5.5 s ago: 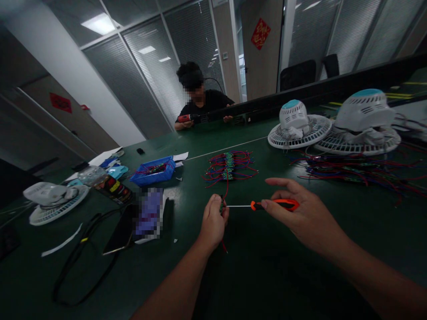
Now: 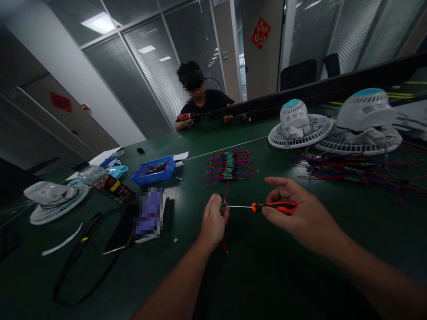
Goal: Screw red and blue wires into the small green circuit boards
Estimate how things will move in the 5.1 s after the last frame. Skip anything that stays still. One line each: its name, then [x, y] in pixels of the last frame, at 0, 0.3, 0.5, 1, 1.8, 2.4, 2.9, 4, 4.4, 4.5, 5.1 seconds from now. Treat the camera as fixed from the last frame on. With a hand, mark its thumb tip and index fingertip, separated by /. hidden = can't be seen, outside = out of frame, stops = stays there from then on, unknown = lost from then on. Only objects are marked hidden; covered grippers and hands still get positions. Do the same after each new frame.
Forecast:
orange and black screwdriver: [262, 207] [260, 207] [261, 204] [266, 183] [259, 211] [260, 213] [261, 214] [261, 211] [260, 214] [260, 213] [262, 208]
small green circuit board with wires: [223, 205] [222, 205] [224, 204] [223, 204] [246, 212] [248, 217] [250, 218] [247, 212] stops
left hand: [220, 194]/[223, 204] [218, 193]/[224, 203] [220, 192]/[228, 199] [222, 194]/[226, 199] [247, 209]/[245, 210] [247, 214]/[247, 212] [251, 217]/[251, 217] [252, 216]/[248, 212] [252, 216]/[247, 211] [251, 216]/[245, 210] [247, 209]/[247, 208]
right hand: [261, 205]/[265, 183] [259, 200]/[259, 195] [260, 199]/[259, 199] [270, 186]/[261, 189] [251, 218]/[252, 225] [254, 222]/[256, 231] [257, 223]/[257, 232] [255, 217]/[257, 228] [256, 219]/[257, 229] [255, 217]/[256, 227] [257, 213]/[256, 215]

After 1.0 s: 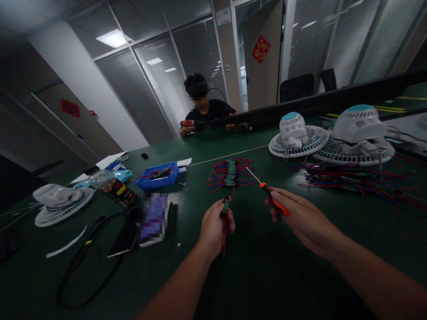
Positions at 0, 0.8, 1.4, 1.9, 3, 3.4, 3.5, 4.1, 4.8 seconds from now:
orange and black screwdriver: [267, 190] [261, 217] [262, 219] [263, 220] [262, 217] [262, 220] [262, 218] [263, 214] [256, 220]
small green circuit board with wires: [225, 209] [248, 218] [250, 222] [252, 223] [249, 217] [249, 218] [250, 217] [251, 218] [223, 202]
left hand: [225, 200]/[229, 205] [249, 214]/[247, 215] [249, 219]/[249, 217] [253, 222]/[253, 223] [253, 221]/[250, 217] [254, 221]/[249, 217] [253, 221]/[247, 215] [249, 214]/[249, 214] [224, 199]/[218, 201]
right hand: [270, 193]/[262, 196] [253, 223]/[254, 230] [256, 227]/[258, 236] [259, 228]/[259, 237] [256, 222]/[259, 233] [258, 224]/[259, 234] [256, 223]/[257, 232] [258, 218]/[258, 220] [255, 224]/[251, 230]

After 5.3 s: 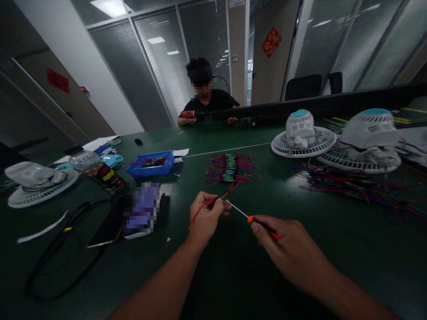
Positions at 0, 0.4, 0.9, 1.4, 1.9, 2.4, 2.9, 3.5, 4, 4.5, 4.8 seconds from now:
orange and black screwdriver: [255, 222] [256, 223] [254, 222] [259, 219] [281, 202] [260, 227] [266, 219] [260, 225] [246, 212] [231, 185] [228, 182]
small green circuit board with wires: [222, 199] [223, 198] [222, 198] [223, 200] [245, 218] [250, 227] [250, 219] [249, 227] [240, 219] [229, 179] [228, 178]
left hand: [224, 197]/[216, 198] [226, 198]/[216, 198] [224, 197]/[215, 197] [225, 198]/[218, 199] [242, 213]/[238, 215] [254, 231]/[249, 228] [257, 237]/[254, 228] [254, 229]/[245, 221] [245, 221]/[242, 216] [224, 203]/[218, 211] [230, 207]/[221, 213]
right hand: [253, 225]/[251, 237] [257, 215]/[255, 240] [251, 222]/[251, 231] [258, 219]/[257, 226] [265, 213]/[269, 214] [260, 235]/[256, 240] [259, 224]/[260, 234] [256, 231]/[252, 236] [246, 219]/[248, 223] [232, 189]/[230, 182] [232, 186]/[231, 178]

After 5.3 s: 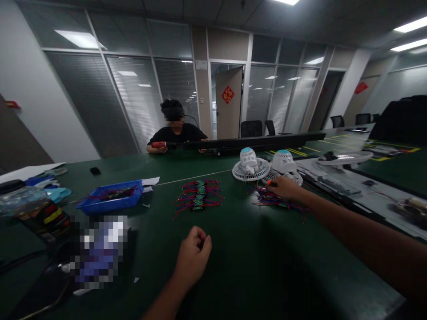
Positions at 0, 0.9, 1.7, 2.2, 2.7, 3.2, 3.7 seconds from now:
orange and black screwdriver: [270, 183] [276, 204] [271, 211] [226, 208] [228, 210] [231, 210] [222, 237]
small green circuit board with wires: hidden hidden [271, 215] [231, 224] [198, 234] [191, 233] [189, 231]
left hand: [211, 236]/[206, 242] [211, 238]/[208, 242] [211, 239]/[208, 242] [206, 228]/[205, 229] [201, 223]/[204, 225] [190, 219]/[195, 221] [185, 216]/[196, 229]
right hand: [267, 190]/[266, 186] [277, 208]/[275, 202] [276, 212]/[276, 213] [222, 215]/[223, 213] [222, 215]/[226, 217] [230, 214]/[229, 213] [222, 240]/[217, 236]

